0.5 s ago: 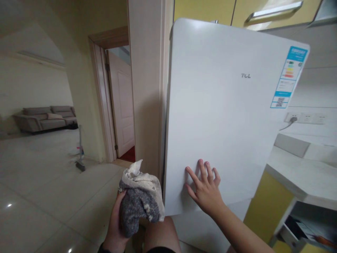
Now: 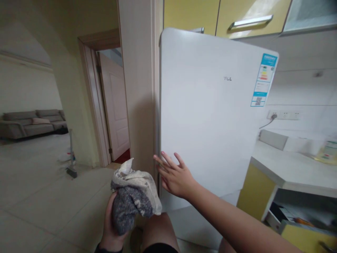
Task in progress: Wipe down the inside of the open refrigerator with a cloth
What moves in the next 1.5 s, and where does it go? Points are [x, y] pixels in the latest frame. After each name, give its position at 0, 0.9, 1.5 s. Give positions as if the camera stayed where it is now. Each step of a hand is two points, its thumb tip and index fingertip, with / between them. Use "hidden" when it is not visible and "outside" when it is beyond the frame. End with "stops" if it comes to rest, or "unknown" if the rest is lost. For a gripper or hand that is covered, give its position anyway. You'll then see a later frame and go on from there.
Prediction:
gray and white cloth: [134, 196] [194, 184] hidden
white refrigerator door: [212, 123] [275, 170] [300, 192]
right hand: [162, 180]/[156, 169] outside outside

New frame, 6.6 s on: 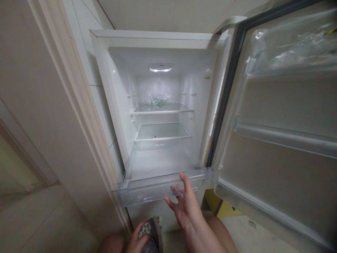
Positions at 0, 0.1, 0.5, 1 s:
right hand: [182, 172]/[181, 178] [181, 173]/[181, 178] [180, 178]/[181, 182] [180, 180]/[181, 183]

